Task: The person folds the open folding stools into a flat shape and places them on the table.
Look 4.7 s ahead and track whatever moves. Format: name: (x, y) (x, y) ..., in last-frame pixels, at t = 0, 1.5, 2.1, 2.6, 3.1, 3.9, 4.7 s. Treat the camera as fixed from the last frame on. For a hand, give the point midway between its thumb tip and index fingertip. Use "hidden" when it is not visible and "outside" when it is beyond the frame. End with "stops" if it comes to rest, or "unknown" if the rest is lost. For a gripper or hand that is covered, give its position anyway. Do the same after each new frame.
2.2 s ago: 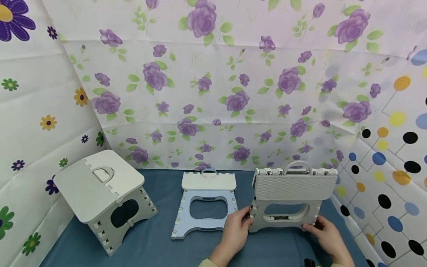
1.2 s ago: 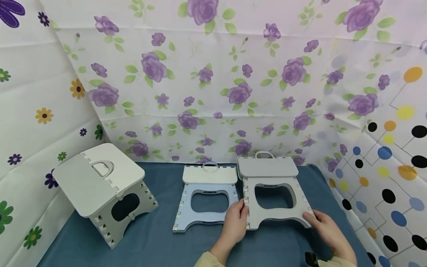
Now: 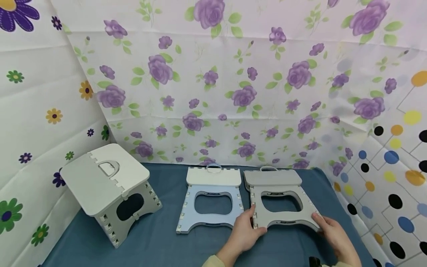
left hand: (257, 213) (262, 222) (263, 220) (260, 216) (227, 206) (131, 192) (55, 188)
right hand: (308, 213) (306, 211) (310, 208) (312, 204) (310, 197) (279, 188) (260, 185)

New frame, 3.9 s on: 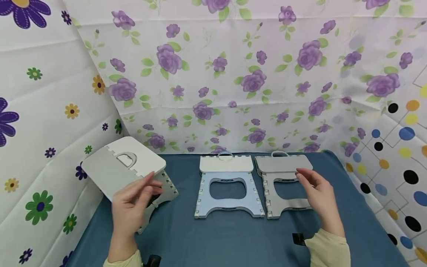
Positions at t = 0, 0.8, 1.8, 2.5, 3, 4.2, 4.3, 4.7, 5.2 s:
pale green-white folding stool: (130, 179) (130, 179) (130, 182) (133, 184) (132, 185) (141, 182) stops
left hand: (153, 179) (80, 180) (100, 181) (98, 184) (100, 187) (114, 190) (115, 191) (121, 194) (127, 203)
right hand: (293, 170) (274, 168) (271, 169) (264, 171) (253, 175) (218, 192) (214, 192) (193, 195) (180, 201)

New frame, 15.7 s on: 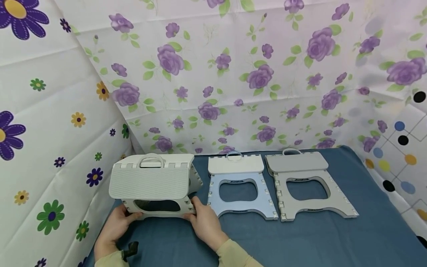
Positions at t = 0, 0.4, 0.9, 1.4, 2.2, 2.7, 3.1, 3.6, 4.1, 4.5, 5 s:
left hand: (141, 207) (141, 207) (142, 206) (142, 205) (143, 204) (143, 205) (142, 203) (140, 198) stops
right hand: (184, 208) (184, 208) (184, 208) (183, 208) (184, 208) (184, 210) (184, 209) (184, 206) (191, 194) (191, 195) (189, 198)

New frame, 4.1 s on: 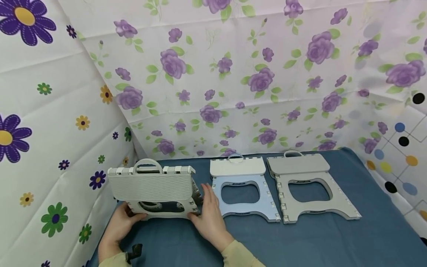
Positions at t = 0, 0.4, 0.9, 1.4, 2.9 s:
pale green-white folding stool: (154, 193) (154, 192) (152, 192) (155, 184) (172, 190)
right hand: (193, 197) (193, 197) (191, 200) (189, 196) (188, 207)

